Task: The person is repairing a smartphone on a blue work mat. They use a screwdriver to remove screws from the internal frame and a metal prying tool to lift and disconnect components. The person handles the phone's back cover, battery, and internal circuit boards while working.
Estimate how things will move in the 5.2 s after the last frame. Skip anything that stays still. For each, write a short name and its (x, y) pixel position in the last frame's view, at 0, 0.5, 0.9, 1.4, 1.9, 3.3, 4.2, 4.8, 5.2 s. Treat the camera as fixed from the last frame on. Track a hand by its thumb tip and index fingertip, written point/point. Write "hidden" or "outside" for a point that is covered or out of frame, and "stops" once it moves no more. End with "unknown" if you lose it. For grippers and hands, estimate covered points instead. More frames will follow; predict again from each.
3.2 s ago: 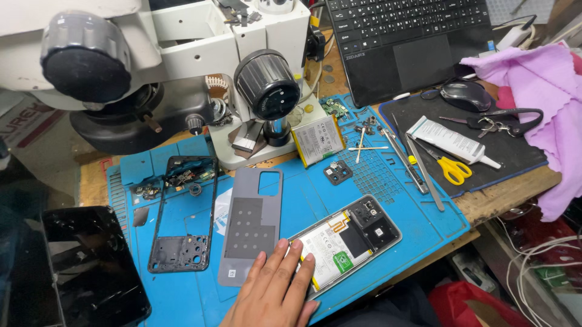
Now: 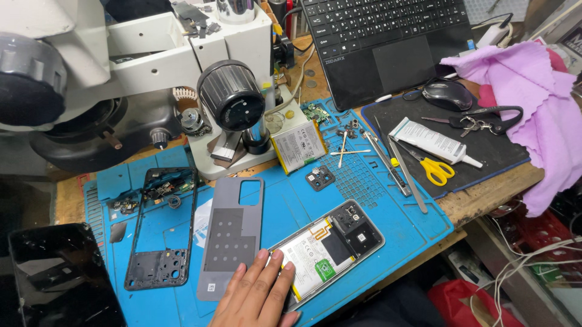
wooden tool drawer: hidden hidden (360, 284) (346, 301) outside outside stops
left hand: (300, 315)/(290, 264) (296, 315)/(287, 264) (270, 315)/(262, 268) (270, 325)/(267, 279) (272, 312)/(270, 273) (281, 321)/(275, 274) (282, 318)/(275, 273) stops

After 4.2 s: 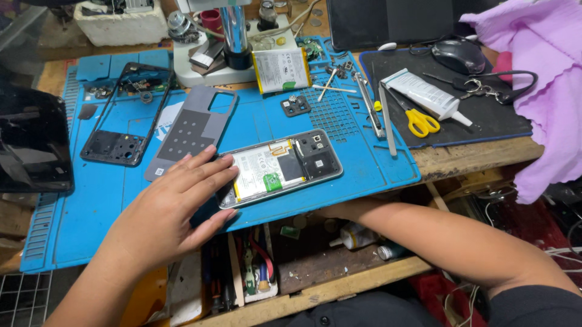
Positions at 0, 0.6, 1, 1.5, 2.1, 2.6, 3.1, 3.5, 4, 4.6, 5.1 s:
left hand: (233, 214)/(236, 171) (233, 214)/(236, 172) (234, 213)/(237, 171) (234, 211)/(237, 170) (234, 213)/(237, 172) (234, 214)/(237, 172) (233, 215)/(236, 172) (234, 214)/(237, 172) (234, 214)/(236, 168) (268, 207)/(247, 142) (266, 210)/(254, 147)
right hand: (297, 182)/(280, 185) (305, 177)/(287, 187) (317, 176)/(298, 186) (313, 179)/(296, 188) (313, 179)/(296, 189) (311, 181)/(295, 189) (306, 184)/(292, 192) (300, 179)/(282, 186) (308, 243)/(301, 231) (324, 177)/(301, 135) (329, 197)/(301, 143)

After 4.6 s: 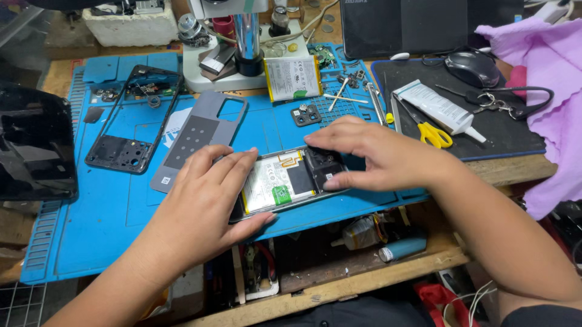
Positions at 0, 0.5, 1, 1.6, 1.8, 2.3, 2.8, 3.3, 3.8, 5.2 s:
opened smartphone with exposed battery: (286, 182) (291, 184) (293, 181) (296, 182) (296, 181) (300, 183) (297, 187) (299, 191) (297, 185) (249, 129)
phone back cover, grey inside and green outside: (200, 139) (200, 139) (200, 139) (200, 139) (200, 139) (200, 139) (200, 139) (190, 148) (212, 98) (228, 135)
loose silver battery with yellow edges: (293, 78) (293, 78) (293, 78) (295, 74) (315, 16) (296, 72) (286, 79) (311, 81) stops
left hand: (272, 218)/(251, 150) (269, 220)/(259, 156) (252, 203)/(273, 178) (253, 207)/(272, 183) (253, 208)/(272, 183) (256, 213)/(275, 184) (263, 212)/(276, 184) (266, 218)/(279, 193) (250, 207)/(263, 185) (195, 162)/(203, 152)
right hand: (329, 187)/(307, 144) (333, 208)/(307, 153) (345, 163)/(319, 128) (300, 77)/(296, 64) (322, 22)/(318, 10) (300, 71)/(297, 58) (288, 82)/(273, 66) (236, 147)/(200, 140) (268, 96)/(237, 81) (283, 151)/(274, 151)

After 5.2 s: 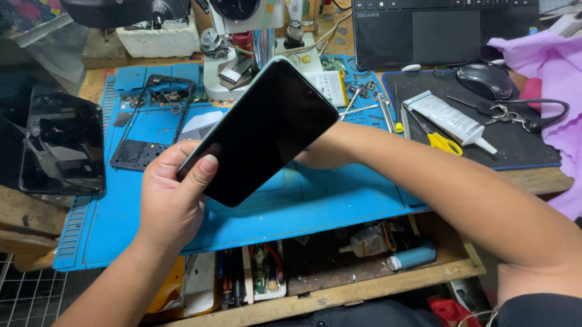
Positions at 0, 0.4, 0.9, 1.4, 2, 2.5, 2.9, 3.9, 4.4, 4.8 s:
opened smartphone with exposed battery: (261, 132) (242, 113) (256, 139) (307, 187) (304, 185) (305, 185) (309, 184) (317, 182) stops
black phone screen assembly: (64, 143) (64, 143) (64, 143) (64, 143) (64, 143) (64, 143) (64, 143) (64, 79) (64, 43) (87, 101)
slim silver metal tool: (387, 114) (387, 114) (387, 114) (396, 117) (459, 72) (409, 119) (413, 121) stops
left hand: (208, 162)/(216, 153) (192, 156)/(197, 142) (224, 172)/(221, 159) (263, 206)/(281, 190) (259, 204)/(277, 189) (258, 204)/(278, 189) (264, 208)/(282, 190) (63, 117)/(36, 104) (47, 74)/(36, 70) (100, 130)/(92, 124)
right hand: (293, 154)/(285, 153) (294, 136)/(278, 131) (448, 63)/(442, 49) (391, 150)/(388, 129) (463, 92)/(460, 78) (413, 146)/(408, 127) (369, 196)/(362, 159) (348, 192)/(327, 177) stops

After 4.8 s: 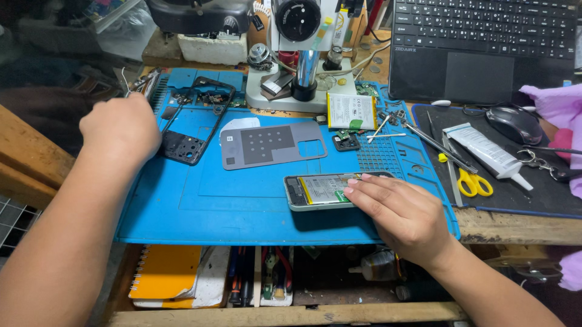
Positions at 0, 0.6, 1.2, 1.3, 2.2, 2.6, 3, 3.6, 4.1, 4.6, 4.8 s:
opened smartphone with exposed battery: (342, 191) (342, 191) (344, 192) (344, 192) (343, 193) (341, 195) (339, 195) (337, 195) (320, 209) (307, 197) (307, 197)
phone back cover, grey inside and green outside: (273, 145) (273, 145) (273, 145) (273, 145) (273, 145) (273, 145) (267, 145) (257, 99) (246, 96) (241, 95) (240, 95)
black phone screen assembly: (141, 91) (140, 115) stops
black plastic phone midframe: (194, 121) (202, 116) (200, 81) (198, 78) (159, 103) (149, 110) stops
left hand: (142, 119)/(136, 112) (216, 144)/(197, 135) (204, 128)/(197, 129) (200, 124)/(195, 127) (152, 115)/(138, 100) (209, 141)/(207, 125) (231, 167)/(242, 133) (211, 116)/(222, 100) (219, 133)/(221, 112) (214, 130)/(216, 113) (215, 130)/(216, 112)
right hand: (370, 204)/(351, 188) (369, 204)/(351, 188) (371, 203)/(353, 188) (370, 204)/(352, 188) (373, 203)/(353, 189) (372, 208)/(351, 194) (370, 207)/(350, 193) (366, 209)/(347, 197) (348, 197)/(338, 201) (321, 176)/(306, 174) (318, 177)/(302, 165)

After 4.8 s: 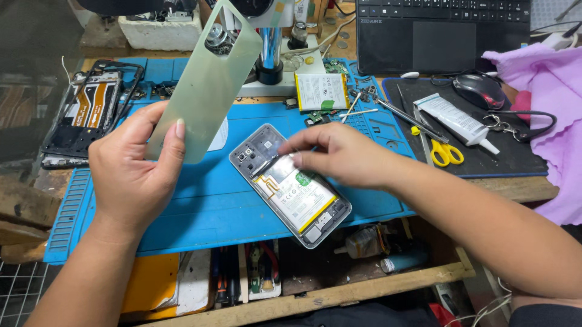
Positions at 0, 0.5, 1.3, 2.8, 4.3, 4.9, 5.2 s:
phone back cover, grey inside and green outside: (206, 84) (230, 101) (215, 116) (212, 137) stops
loose silver battery with yellow edges: (321, 92) (321, 92) (321, 92) (302, 78) stops
left hand: (182, 124)/(181, 105) (193, 134)/(199, 112) (186, 148)/(208, 127) (257, 237)/(254, 161) (256, 234)/(256, 159) (289, 139)/(287, 135) (288, 146)/(284, 140)
right hand: (299, 164)/(281, 153) (288, 156)/(263, 149) (307, 166)/(282, 153) (301, 78)/(299, 60) (367, 157)/(361, 150) (300, 129)/(297, 126) (297, 140)/(294, 136)

